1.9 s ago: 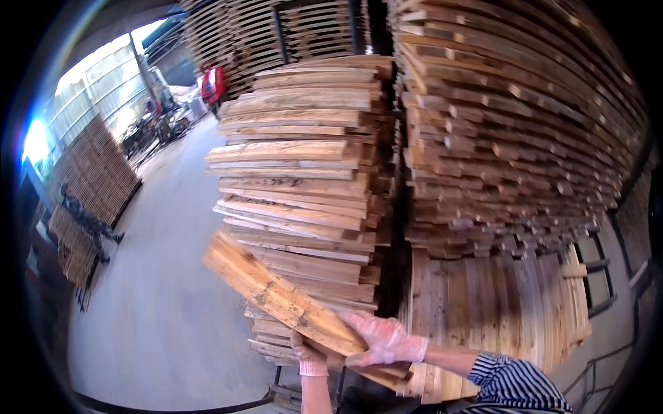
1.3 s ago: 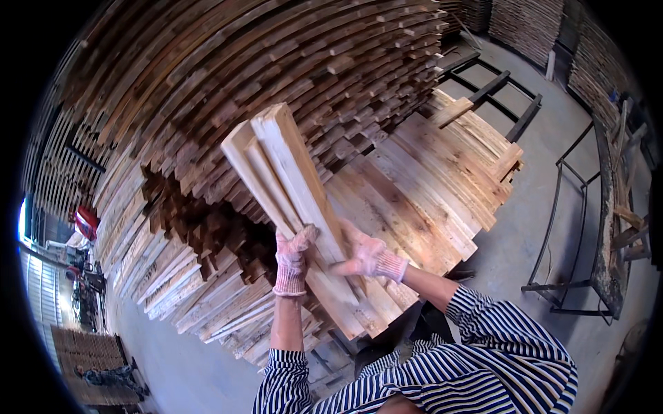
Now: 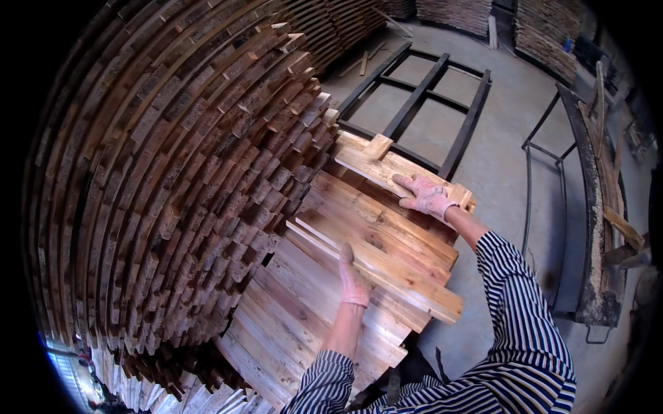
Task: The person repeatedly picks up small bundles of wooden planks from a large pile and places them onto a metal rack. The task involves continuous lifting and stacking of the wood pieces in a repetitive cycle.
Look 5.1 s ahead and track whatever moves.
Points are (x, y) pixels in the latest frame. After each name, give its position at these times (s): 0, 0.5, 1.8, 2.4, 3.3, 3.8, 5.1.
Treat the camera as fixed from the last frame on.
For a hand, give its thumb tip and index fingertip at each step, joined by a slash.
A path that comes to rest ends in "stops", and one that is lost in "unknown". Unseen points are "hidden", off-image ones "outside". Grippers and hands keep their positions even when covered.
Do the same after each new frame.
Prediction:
bundle of wooden planks: (371, 269) (366, 234) (388, 213) hidden hidden hidden hidden
bundle of wooden planks: hidden hidden hidden (118, 395) (132, 402) (156, 380) (355, 317)
left hand: (345, 245)/(361, 238) (334, 225)/(357, 223) (403, 262)/(372, 214) (187, 383)/(178, 380) (139, 413)/(136, 389) (187, 385)/(185, 368) (321, 384)/(298, 368)
right hand: (396, 209)/(393, 182) (372, 242)/(371, 211) (403, 163)/(398, 152) (254, 337)/(232, 319) (147, 397)/(131, 388) (211, 393)/(175, 359) (411, 254)/(387, 253)

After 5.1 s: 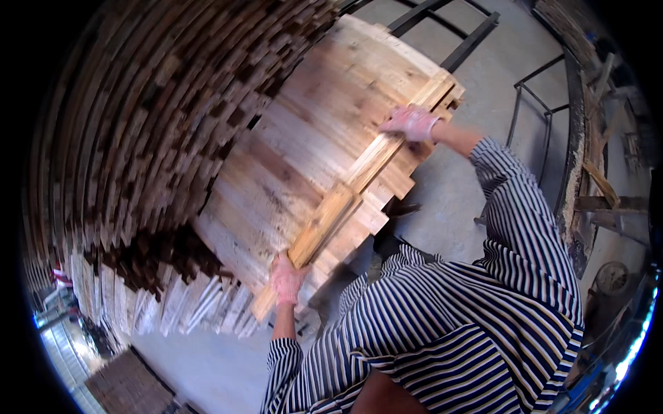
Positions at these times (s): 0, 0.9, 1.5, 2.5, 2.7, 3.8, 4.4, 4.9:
bundle of wooden planks: (347, 191) (355, 179) (347, 190) (342, 201) stops
wooden plank: hidden (400, 205) (415, 168) (272, 144) stops
bundle of wooden planks: hidden hidden hidden (124, 319) (123, 318) (190, 247) (311, 90) (322, 82)
left hand: (309, 269)/(285, 251) (381, 233)/(362, 183) (330, 233)/(295, 212) (253, 303)/(242, 307) (232, 296)/(221, 299) (194, 243)/(195, 231) (234, 226)/(214, 214) (236, 221)/(215, 203)
right hand: (406, 133)/(383, 129) (397, 208)/(393, 208) (390, 178)/(396, 168) (166, 283)/(138, 272) (142, 295)/(117, 282) (213, 245)/(200, 204) (332, 83)/(309, 82) (338, 75)/(315, 79)

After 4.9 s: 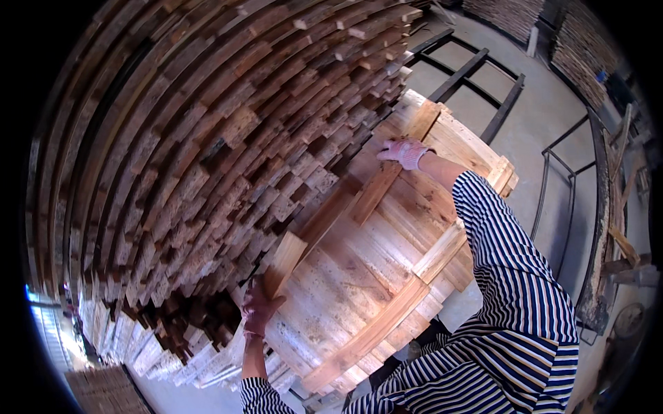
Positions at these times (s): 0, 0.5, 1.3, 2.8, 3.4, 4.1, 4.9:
wooden plank: (280, 267) (314, 303) (332, 298) (332, 298) (332, 298) (332, 298) hidden
bundle of wooden planks: hidden hidden (158, 351) (187, 392) outside (231, 317) (307, 329)
left hand: (284, 300)/(261, 277) (349, 246)/(342, 226) (172, 364)/(186, 352) (197, 396)/(203, 380) outside/(229, 393) (272, 360)/(229, 329) (305, 308)/(278, 314)
right hand: (405, 157)/(380, 158) (362, 267)/(349, 228) (252, 315)/(238, 288) (178, 396)/(183, 374) outside/(205, 376) (288, 358)/(255, 295) (390, 205)/(394, 172)

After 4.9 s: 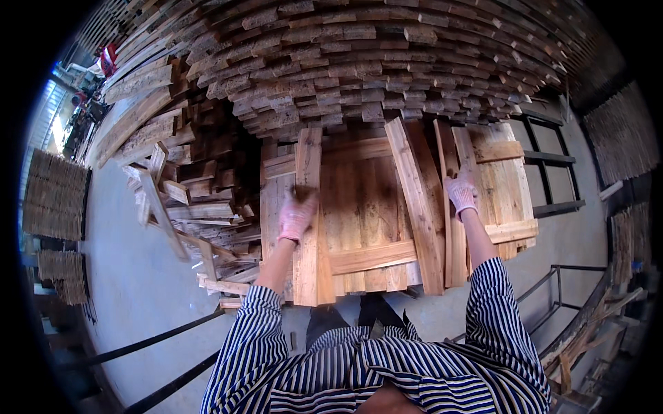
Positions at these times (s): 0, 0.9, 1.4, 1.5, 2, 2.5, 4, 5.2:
bundle of wooden planks: (309, 217) (301, 225) (283, 219) (284, 222) (293, 221) (297, 217) (314, 216) (330, 215)
left hand: (319, 201)/(289, 192) (266, 214)/(249, 210) (261, 201)/(252, 190) (263, 204)/(255, 192) (272, 204)/(254, 193) (284, 200)/(282, 200) (268, 205)/(271, 202) (262, 207)/(266, 202)
right hand: (442, 178)/(460, 160) (332, 220)/(345, 195) (294, 226)/(304, 204) (295, 233)/(304, 212) (345, 198)/(362, 171) (334, 210)/(349, 187) (352, 202)/(367, 187) (439, 195)/(452, 177)

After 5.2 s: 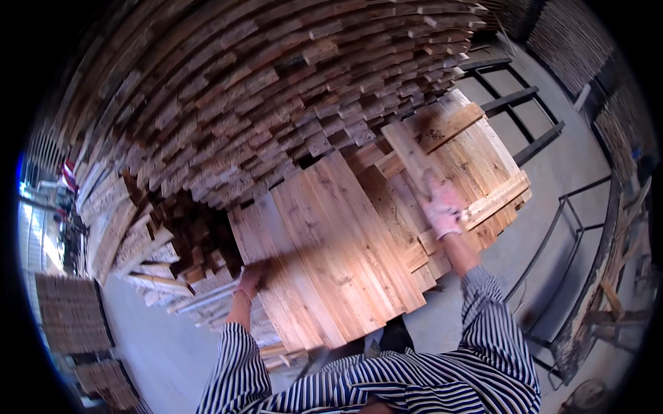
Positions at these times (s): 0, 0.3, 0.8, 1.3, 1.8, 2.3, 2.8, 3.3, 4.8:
bundle of wooden planks: (326, 254) (327, 255) (272, 267) stops
bundle of wooden planks: hidden hidden (252, 343) (252, 343) (262, 335) (257, 340) (261, 327) (264, 339) (204, 248)
left hand: (264, 265)/(267, 259) (275, 262)/(276, 254) (254, 276)/(256, 273) (273, 346)/(281, 349) (275, 329)/(289, 338) (288, 335)/(288, 335) (289, 343)/(294, 350) (270, 346)/(279, 347) (250, 288)/(240, 273)
right hand: (422, 196)/(429, 172) (388, 211)/(392, 191) (244, 273)/(229, 247) (265, 323)/(269, 312) (287, 327)/(282, 316) (273, 337)/(274, 320) (261, 329)/(266, 317) (282, 346)/(274, 326) (250, 298)/(236, 229)

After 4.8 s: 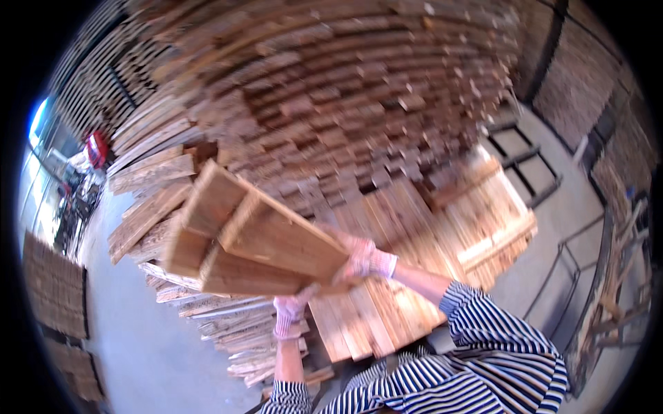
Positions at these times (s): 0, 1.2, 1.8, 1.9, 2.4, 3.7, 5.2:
bundle of wooden planks: (269, 243) (387, 271) (392, 264) (396, 263) (390, 267) (460, 233) hidden
left hand: (312, 288)/(301, 274) (374, 258)/(379, 257) (368, 261)/(373, 260) (367, 260)/(374, 259) (366, 257)/(374, 258) (449, 211)/(459, 217) (181, 234)/(181, 238)
right hand: (328, 288)/(318, 223) (445, 245)/(449, 227) (445, 248)/(445, 229) (458, 236)/(458, 219) (431, 263)/(433, 239) (476, 211)/(476, 197) (171, 235)/(155, 209)

